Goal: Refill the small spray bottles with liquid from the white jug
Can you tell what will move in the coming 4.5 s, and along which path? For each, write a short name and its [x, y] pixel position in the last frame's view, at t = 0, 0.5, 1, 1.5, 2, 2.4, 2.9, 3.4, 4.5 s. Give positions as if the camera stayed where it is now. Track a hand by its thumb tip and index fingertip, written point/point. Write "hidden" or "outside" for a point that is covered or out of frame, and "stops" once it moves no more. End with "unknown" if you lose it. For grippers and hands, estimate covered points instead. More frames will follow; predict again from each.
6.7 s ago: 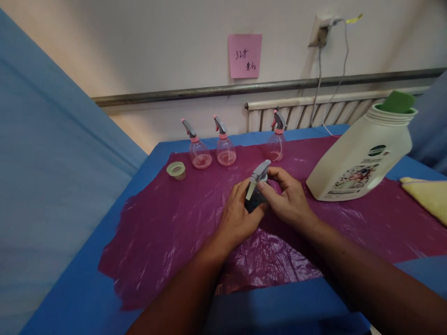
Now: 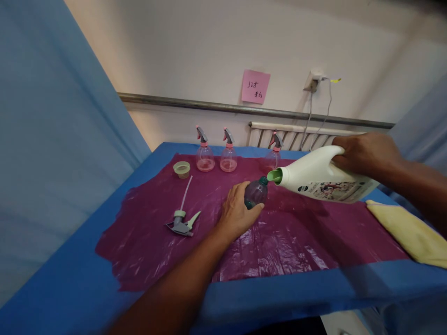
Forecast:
right hand: [332, 156]/[336, 154] [332, 154]/[339, 152] [334, 152]/[340, 150] [335, 151]/[340, 149] [334, 150]/[340, 148] stops

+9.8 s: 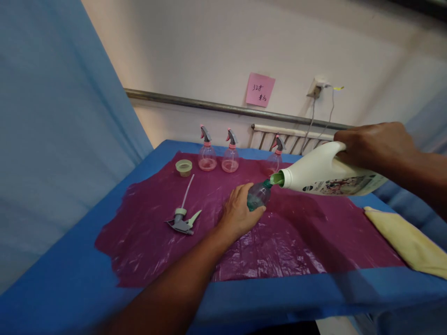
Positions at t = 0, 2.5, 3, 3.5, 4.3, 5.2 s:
grey and pale green spray head: [182, 222] [182, 222] [178, 231] [249, 145] [268, 165] [267, 176]
white jug with green spout: [330, 171] [336, 181] stops
right hand: [341, 151]/[342, 150] [207, 227]/[197, 229] [174, 223]/[176, 224] [248, 153]/[242, 143] [260, 167]/[264, 167] [259, 184]/[258, 182]

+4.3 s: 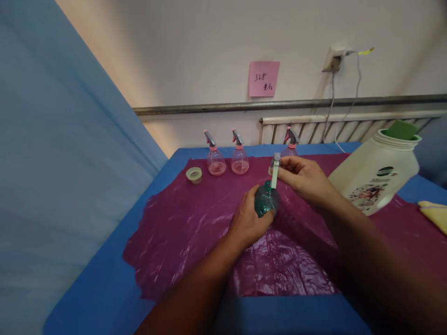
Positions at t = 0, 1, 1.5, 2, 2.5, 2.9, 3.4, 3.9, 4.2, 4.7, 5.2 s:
grey and pale green spray head: [276, 168] [278, 179] [276, 181] [269, 179] [267, 177] [268, 175] [269, 174] stops
right hand: [267, 171]/[273, 168] [269, 188]/[269, 185] [272, 188]/[266, 183] [266, 187]/[273, 184] [262, 186]/[275, 184] [270, 182]/[273, 170] [269, 185]/[270, 169] [267, 185]/[273, 164] [273, 182]/[269, 165] [268, 184]/[271, 167] [269, 184]/[272, 169]

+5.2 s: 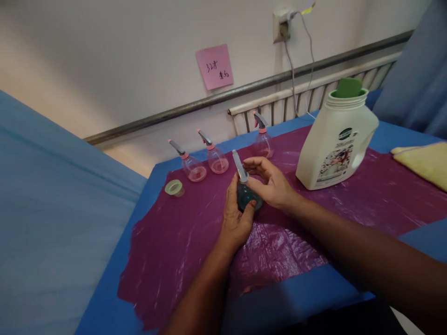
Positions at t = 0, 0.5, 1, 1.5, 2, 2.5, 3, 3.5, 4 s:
teal spray bottle body: [249, 196] [250, 199] [251, 197] [241, 157] stops
grey and pale green spray head: [240, 169] [241, 171] [242, 171] [235, 132] stops
clear pink spray bottle: [263, 140] [263, 140] [263, 140] [263, 140] [263, 140] [261, 146] [255, 174] [244, 192] [250, 195]
left hand: [253, 202]/[238, 175] [252, 204]/[238, 176] [254, 204]/[237, 177] [249, 202]/[238, 181] [249, 203]/[249, 193] [247, 202]/[251, 198] [255, 202]/[242, 183] [258, 204]/[241, 186] [260, 207]/[247, 185]
right hand: [242, 182]/[243, 165] [238, 186]/[244, 168] [241, 190]/[243, 180] [233, 146]/[237, 143] [239, 142]/[239, 135] [259, 128]/[264, 121] [254, 152]/[259, 150] [244, 188]/[246, 176] [249, 190]/[245, 186]

